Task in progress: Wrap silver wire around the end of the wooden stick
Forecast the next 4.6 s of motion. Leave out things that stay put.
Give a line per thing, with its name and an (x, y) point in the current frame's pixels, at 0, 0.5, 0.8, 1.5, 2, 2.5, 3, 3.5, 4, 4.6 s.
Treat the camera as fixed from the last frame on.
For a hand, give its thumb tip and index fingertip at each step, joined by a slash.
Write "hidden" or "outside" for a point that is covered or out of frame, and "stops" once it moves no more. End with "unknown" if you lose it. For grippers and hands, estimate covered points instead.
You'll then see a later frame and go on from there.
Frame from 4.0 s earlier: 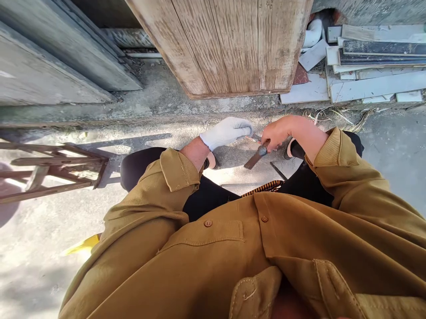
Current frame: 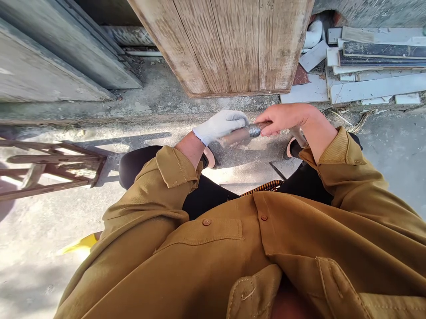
thick curved wooden stick wrapped with silver wire: (254, 131) (259, 116) (256, 143) (260, 145) (259, 89) (254, 145) (264, 82) (255, 152) (256, 94) (271, 101)
thin reddish wooden stick wrapped with silver wire: hidden (243, 137) (238, 136) (239, 136) (239, 139) (238, 139) (237, 142) (233, 142) stops
left hand: (246, 123)/(246, 127) (252, 132)/(251, 137) (248, 127)/(247, 131) (249, 127)/(247, 132) (255, 129)/(254, 134) (245, 131)/(245, 134) (254, 132)/(254, 137) (247, 131)/(246, 134) (245, 129)/(244, 134) (252, 132)/(250, 137)
right hand: (258, 131)/(267, 128) (261, 124)/(267, 120) (263, 147)/(263, 139) (270, 145)/(272, 143) (258, 104)/(264, 108) (264, 145)/(267, 145) (264, 90)/(273, 97) (264, 157)/(267, 154) (258, 101)/(262, 103) (267, 114)/(272, 115)

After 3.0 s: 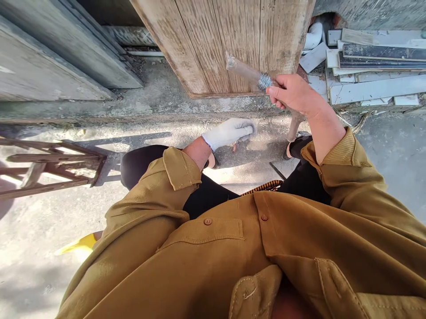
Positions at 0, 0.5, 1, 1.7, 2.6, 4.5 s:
thick curved wooden stick wrapped with silver wire: (264, 82) (256, 153) (257, 94) (271, 102) (273, 101) (257, 120)
left hand: (254, 132)/(254, 138) (247, 131)/(247, 134) (245, 129)/(244, 134) (252, 132)/(250, 137) (251, 131)/(252, 138) unknown
right hand: (265, 91)/(273, 98) (265, 157)/(267, 154) (258, 102)/(263, 103) (267, 114)/(273, 115) (269, 109)/(270, 111) (259, 127)/(264, 126)

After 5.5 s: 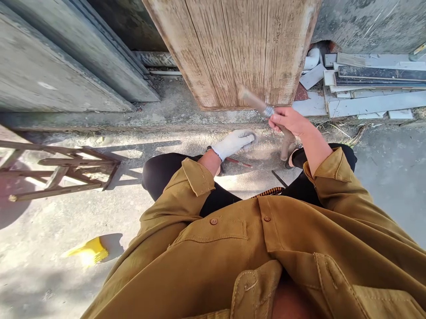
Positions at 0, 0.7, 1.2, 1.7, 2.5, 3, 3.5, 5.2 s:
thick curved wooden stick wrapped with silver wire: (269, 112) (262, 142) (265, 128) (263, 124) (265, 154) (269, 119) (266, 124) (280, 91)
thin reddish wooden stick wrapped with silver wire: (236, 161) (240, 157) (240, 164) (239, 159) (239, 142) (247, 156) hidden (251, 144)
left hand: (257, 139)/(255, 144) (252, 136)/(249, 140) (257, 147)/(255, 152) (257, 142)/(255, 145) (249, 133)/(248, 137) (257, 148)/(257, 151) unknown
right hand: (264, 121)/(272, 124) (266, 150)/(270, 148) (269, 134)/(271, 134) (264, 133)/(269, 132) (274, 158)/(275, 155) (271, 126)/(276, 128) (265, 134)/(271, 131) (277, 95)/(273, 100)

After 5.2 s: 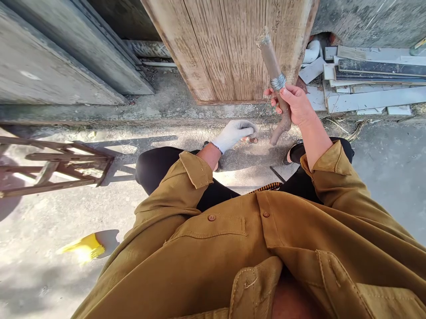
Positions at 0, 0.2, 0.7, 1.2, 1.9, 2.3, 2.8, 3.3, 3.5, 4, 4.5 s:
thick curved wooden stick wrapped with silver wire: (278, 83) (274, 92) (264, 140) (258, 112) (265, 117) (288, 92) (287, 100) (251, 127) (257, 117) (269, 105) (260, 113)
thin reddish wooden stick wrapped with silver wire: (249, 139) (249, 145) (254, 129) (258, 115) (253, 120) (245, 101) (238, 88) (229, 79) (222, 79) (211, 104) (206, 109)
right hand: (276, 87)/(271, 93) (268, 98)/(272, 103) (271, 147)/(269, 145) (257, 118)/(254, 119) (272, 121)/(258, 125) (288, 97)/(275, 102) (288, 105)/(276, 106) (256, 131)/(249, 136) (259, 121)/(251, 126) (260, 115)/(261, 112) (250, 120)/(254, 119)

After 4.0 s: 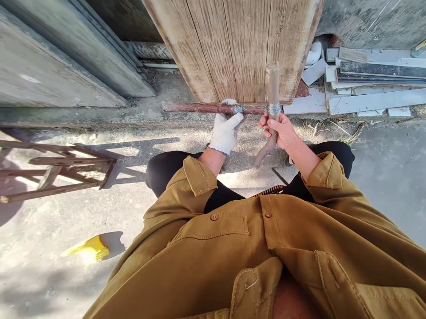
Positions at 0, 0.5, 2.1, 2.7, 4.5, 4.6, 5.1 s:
thick curved wooden stick wrapped with silver wire: (274, 110) (264, 118) (267, 107) (263, 112) (283, 98) (279, 103) (265, 115)
thin reddish wooden stick wrapped with silver wire: (216, 108) (211, 113) (216, 124) (215, 127) (250, 149) (260, 147) (254, 150)
left hand: (243, 114)/(233, 104) (240, 114)/(229, 106) (252, 118)/(236, 111) (252, 117)/(234, 111) (247, 147)/(249, 153) (245, 147)/(249, 153) (262, 138)/(261, 131)
right hand: (265, 121)/(265, 117) (255, 125)/(258, 123) (251, 114)/(260, 108) (245, 116)/(255, 116) (266, 111)/(280, 105) (263, 117)/(276, 109) (254, 130)/(262, 123)

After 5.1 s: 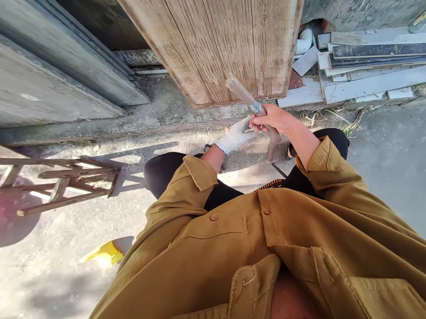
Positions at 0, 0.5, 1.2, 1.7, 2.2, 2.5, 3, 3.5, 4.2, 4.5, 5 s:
thick curved wooden stick wrapped with silver wire: (256, 108) (264, 97) (304, 56) (322, 60) (268, 99) (264, 101) (262, 101) (263, 100) (275, 91) (284, 91) (287, 93)
thin reddish wooden stick wrapped with silver wire: (250, 146) (244, 149) (248, 136) (239, 121) (239, 125) (240, 131) (239, 131) (242, 129) (247, 126) (236, 115) (226, 124)
left hand: (257, 133)/(256, 125) (253, 137)/(252, 139) (251, 127)/(254, 134) (246, 121)/(246, 117) (238, 101)/(247, 109) (237, 101)/(249, 111) (234, 103)/(248, 112) (236, 100)/(249, 112) (246, 133)/(252, 122) (244, 122)/(242, 110) (237, 127)/(237, 121)
right hand: (247, 125)/(254, 116) (251, 107)/(262, 103) (290, 61)/(290, 65) (303, 60)/(310, 72) (251, 107)/(257, 96) (253, 109)/(254, 96) (251, 108)/(254, 98) (249, 107)/(254, 98) (264, 100)/(270, 88) (278, 101)/(282, 93) (272, 111)/(273, 99)

